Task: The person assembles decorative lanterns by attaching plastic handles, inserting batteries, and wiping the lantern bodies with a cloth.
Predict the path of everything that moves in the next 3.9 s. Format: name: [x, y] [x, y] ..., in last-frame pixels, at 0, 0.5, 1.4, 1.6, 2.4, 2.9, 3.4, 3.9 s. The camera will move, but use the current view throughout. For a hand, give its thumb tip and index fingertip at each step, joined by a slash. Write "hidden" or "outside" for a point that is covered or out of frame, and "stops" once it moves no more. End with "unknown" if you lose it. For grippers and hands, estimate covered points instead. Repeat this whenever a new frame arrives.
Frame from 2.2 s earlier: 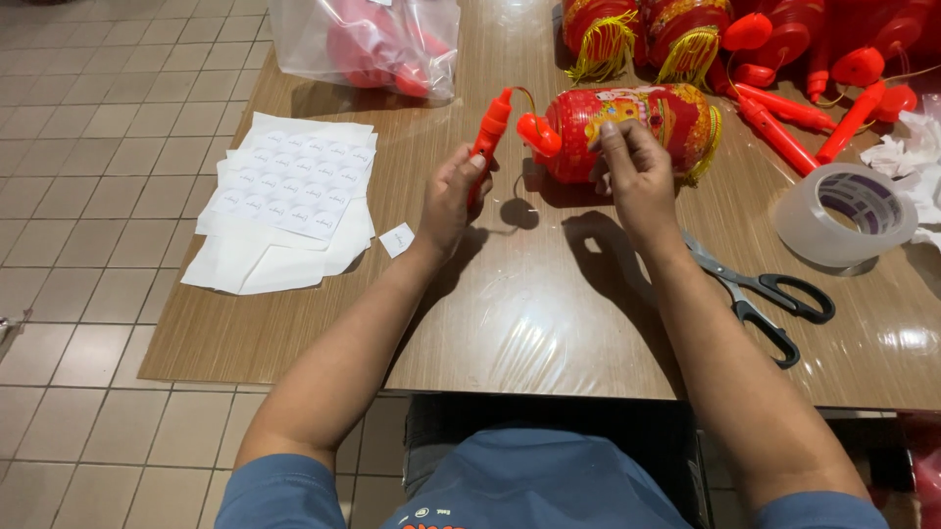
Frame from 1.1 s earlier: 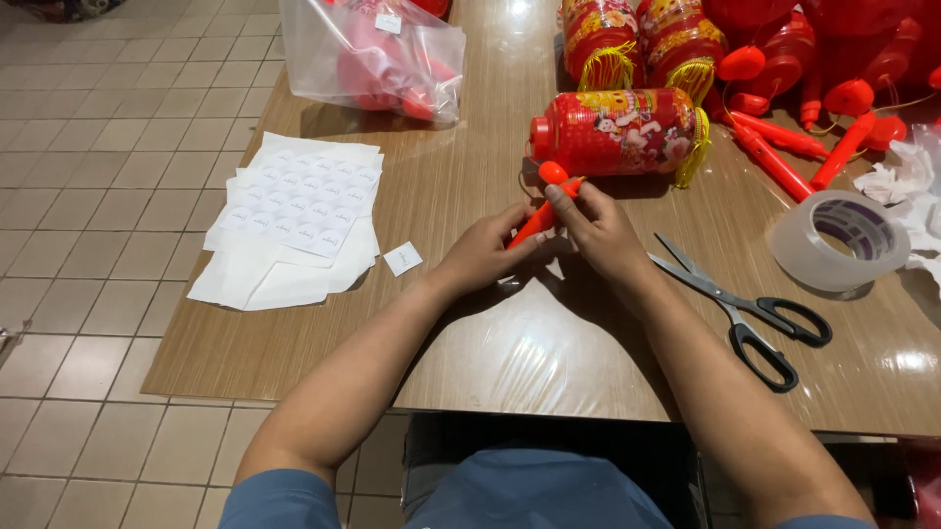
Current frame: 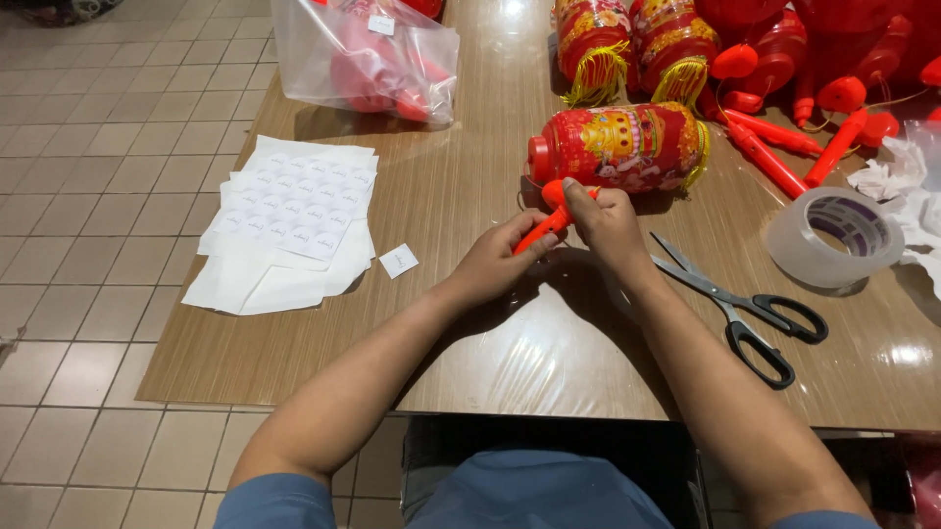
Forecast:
red plastic handle tube: [532, 237] [530, 235] [524, 221] [514, 212] [525, 214] [526, 214] [523, 218] [513, 219]
small red conical handle cap: [579, 201] [577, 203] [562, 185] [554, 174] [560, 183] [561, 182] [556, 186] [551, 189]
left hand: [556, 236]/[561, 228] [552, 231]/[557, 226] [542, 227]/[533, 208] [533, 218]/[525, 201] [535, 219]/[524, 211] [535, 220]/[520, 218] [536, 219]/[524, 215] [532, 215]/[510, 231]
right hand: [563, 184]/[581, 234] [563, 183]/[579, 234] [542, 180]/[554, 224] [541, 187]/[536, 204] [557, 173]/[558, 206] [555, 173]/[561, 205] [551, 178]/[545, 199] [541, 184]/[533, 199]

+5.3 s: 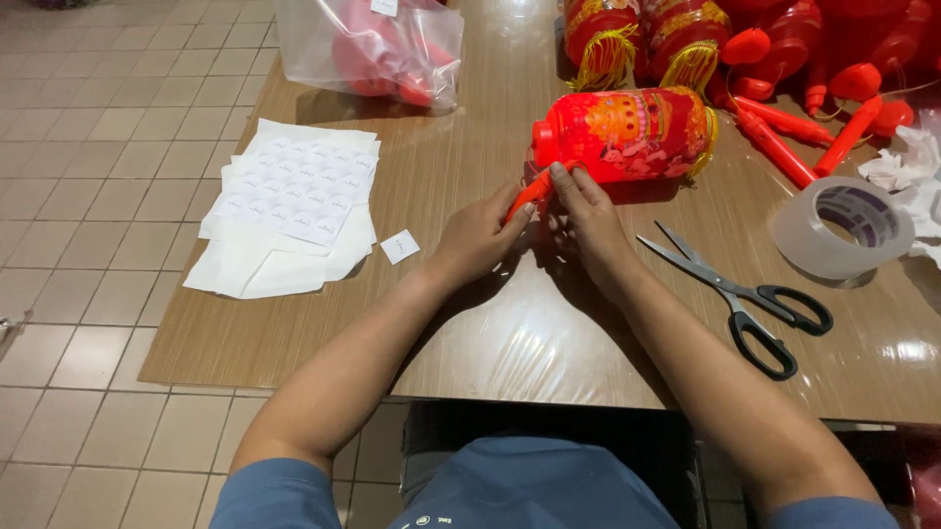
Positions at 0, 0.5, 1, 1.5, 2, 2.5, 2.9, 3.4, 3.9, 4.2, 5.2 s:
red plastic handle tube: [522, 203] [521, 201] [524, 196] [523, 197] [507, 179] [516, 200] [521, 200] [524, 211] [524, 229] [533, 211] [531, 219]
small red conical handle cap: [559, 170] [557, 170] [556, 168] [557, 166] [534, 141] [558, 167] [562, 167] [571, 188] [571, 201] stops
round red lantern lid: hidden hidden hidden hidden [560, 167] [558, 173] [557, 179] stops
left hand: [533, 207]/[527, 208] [529, 207]/[527, 204] [531, 206]/[535, 199] [534, 198]/[537, 198] [511, 183]/[521, 182] [538, 210]/[529, 194] [532, 207]/[528, 201] [540, 226]/[528, 205] [546, 246]/[542, 241] [536, 232]/[539, 188] [544, 232]/[543, 203]
right hand: [553, 163]/[547, 190] [553, 166]/[546, 184] [535, 182]/[524, 161] [542, 178]/[539, 168] [512, 210]/[524, 171] [545, 167]/[532, 186] [551, 166]/[532, 180] [558, 160]/[544, 192] [536, 182]/[544, 232] [553, 166]/[547, 214] [557, 176]/[564, 226]

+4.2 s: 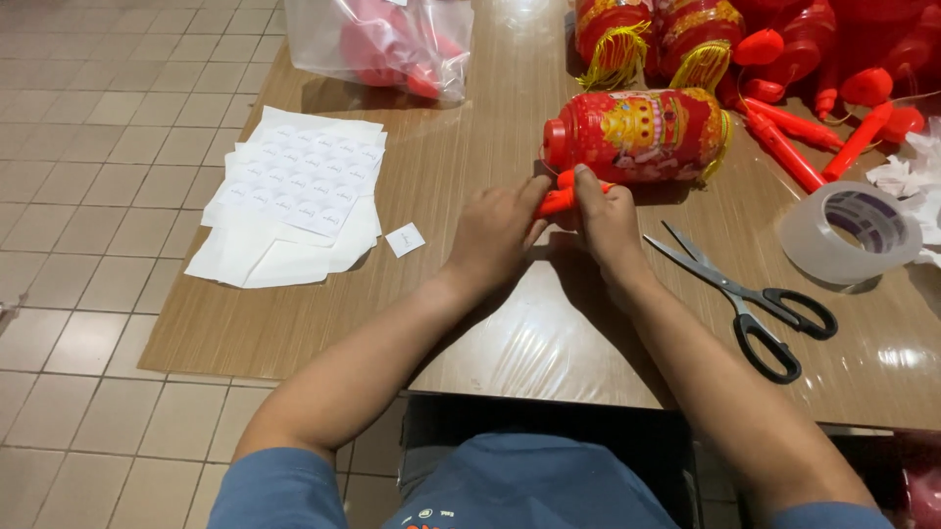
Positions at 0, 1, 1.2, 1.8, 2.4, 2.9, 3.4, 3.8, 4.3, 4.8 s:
red plastic handle tube: [541, 209] [539, 217] [536, 220] [539, 217] [518, 243] [536, 222] [532, 223] [513, 246] [538, 228] [529, 240]
left hand: [543, 230]/[548, 185] [552, 229]/[552, 201] [556, 228]/[558, 207] [554, 239]/[554, 194] [547, 210]/[562, 226] [560, 235]/[559, 196] [556, 222]/[566, 210] [541, 217]/[567, 225] [562, 229]/[554, 210] [567, 227]/[574, 227]
right hand: [564, 163]/[556, 212] [566, 174]/[572, 224] [568, 178]/[559, 221] [564, 170]/[543, 209] [561, 176]/[563, 228] [571, 177]/[566, 223] [563, 179]/[558, 222] [558, 180]/[557, 232] [558, 176]/[561, 226] [591, 152]/[600, 204]

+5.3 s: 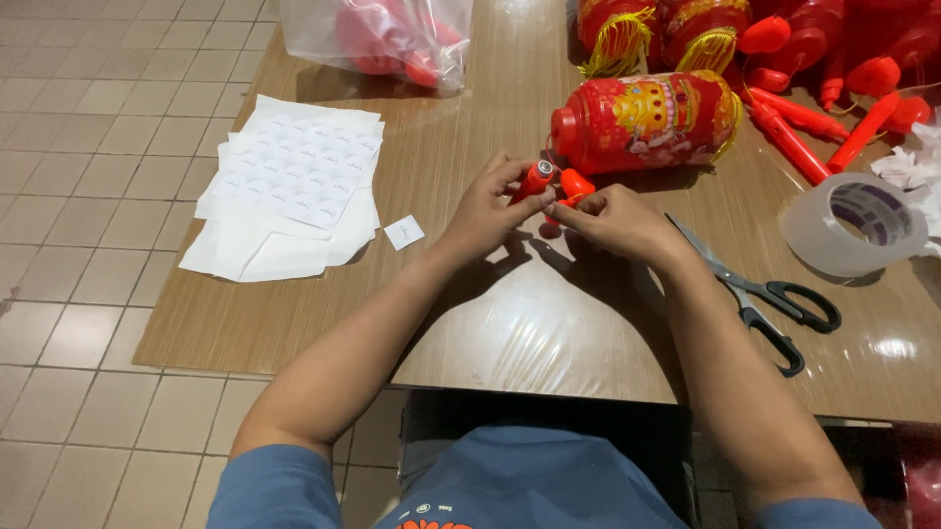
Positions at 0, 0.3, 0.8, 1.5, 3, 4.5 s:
red plastic handle tube: [531, 187] [540, 187] [583, 167] [607, 157] [555, 215] [569, 220]
blue and white AA battery: [544, 169] [538, 183] [538, 202] [525, 220] [493, 187] [690, 99]
blue and white AA battery: hidden hidden hidden hidden [500, 200] [704, 94]
left hand: [555, 200]/[552, 164] [560, 198]/[562, 158] [494, 148]/[556, 156] [477, 152]/[562, 173] [446, 140]/[522, 149] [467, 136]/[534, 156]
right hand: [547, 212]/[583, 246] [554, 163]/[553, 224] [578, 144]/[572, 172] [601, 136]/[601, 163] [549, 193]/[554, 167] [685, 96]/[693, 88]

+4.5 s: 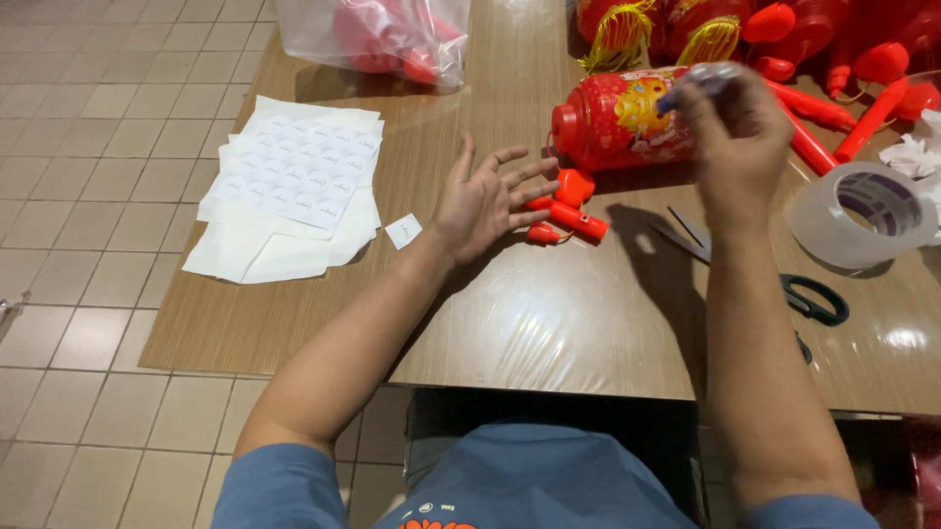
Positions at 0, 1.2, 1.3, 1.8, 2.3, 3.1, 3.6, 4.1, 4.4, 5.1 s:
red plastic handle tube: [568, 217] [568, 217] [568, 217] [568, 217] [568, 217] [568, 217] [562, 220] [537, 216] [500, 178] [493, 162]
small red conical handle cap: [543, 235] [543, 235] [543, 235] [543, 235] [543, 235] [543, 235] [534, 235] [526, 236] [522, 236] [561, 176]
blue and white AA battery: [688, 91] [754, 143] stops
blue and white AA battery: [703, 85] [771, 137] [771, 138] [804, 126] [768, 153] [760, 154] stops
left hand: [464, 132]/[532, 152] [468, 131]/[536, 153] [468, 131]/[535, 153] [465, 133]/[533, 154] [465, 131]/[533, 154] [449, 123]/[518, 143] [568, 253]/[582, 224] [554, 232]/[548, 210] [525, 182]/[512, 166] [512, 181]/[523, 156]
right hand: [683, 88]/[692, 79] [749, 138]/[756, 136] [749, 140]/[755, 133] [786, 126]/[821, 117] [753, 159]/[774, 151] [732, 168]/[780, 145] [732, 131]/[815, 92] [594, 179]/[593, 158] [542, 233]/[537, 204] [556, 193]/[554, 160]

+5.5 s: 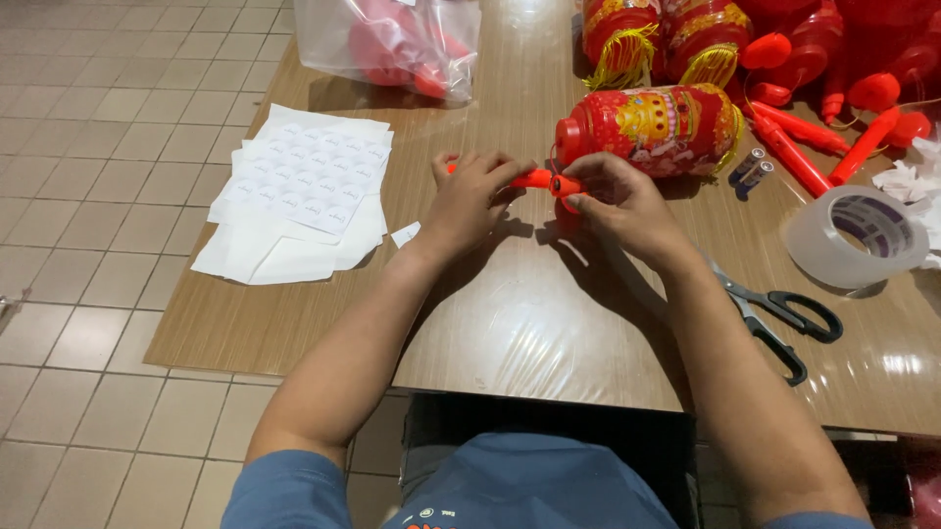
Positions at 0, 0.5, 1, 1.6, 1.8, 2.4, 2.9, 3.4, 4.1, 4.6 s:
red plastic handle tube: [501, 175] [506, 167] [509, 177] [509, 179] [509, 179] [512, 189] [509, 211] [501, 220] [513, 215] [514, 215]
small red conical handle cap: [568, 187] [584, 170] [577, 185] [575, 185] [573, 186] [568, 189] [571, 201] [565, 213] [575, 205] [571, 203]
round red lantern lid: [570, 207] [565, 209] [575, 204] [578, 208] [574, 208] [565, 213] [557, 228] [554, 236] [563, 234] [563, 232]
left hand: [520, 195]/[529, 171] [531, 183]/[538, 149] [531, 195]/[541, 172] [531, 197]/[540, 175] [531, 198]/[540, 177] [514, 222]/[539, 191] [543, 212]/[553, 192] [538, 215]/[548, 212] [548, 220]/[554, 198] [545, 216]/[549, 202]
right hand: [569, 202]/[566, 170] [590, 188]/[579, 151] [567, 201]/[564, 167] [570, 201]/[565, 166] [565, 204]/[561, 171] [562, 204]/[561, 170] [558, 217]/[560, 185] [550, 227]/[549, 198] [557, 222]/[559, 191] [559, 219]/[562, 185]

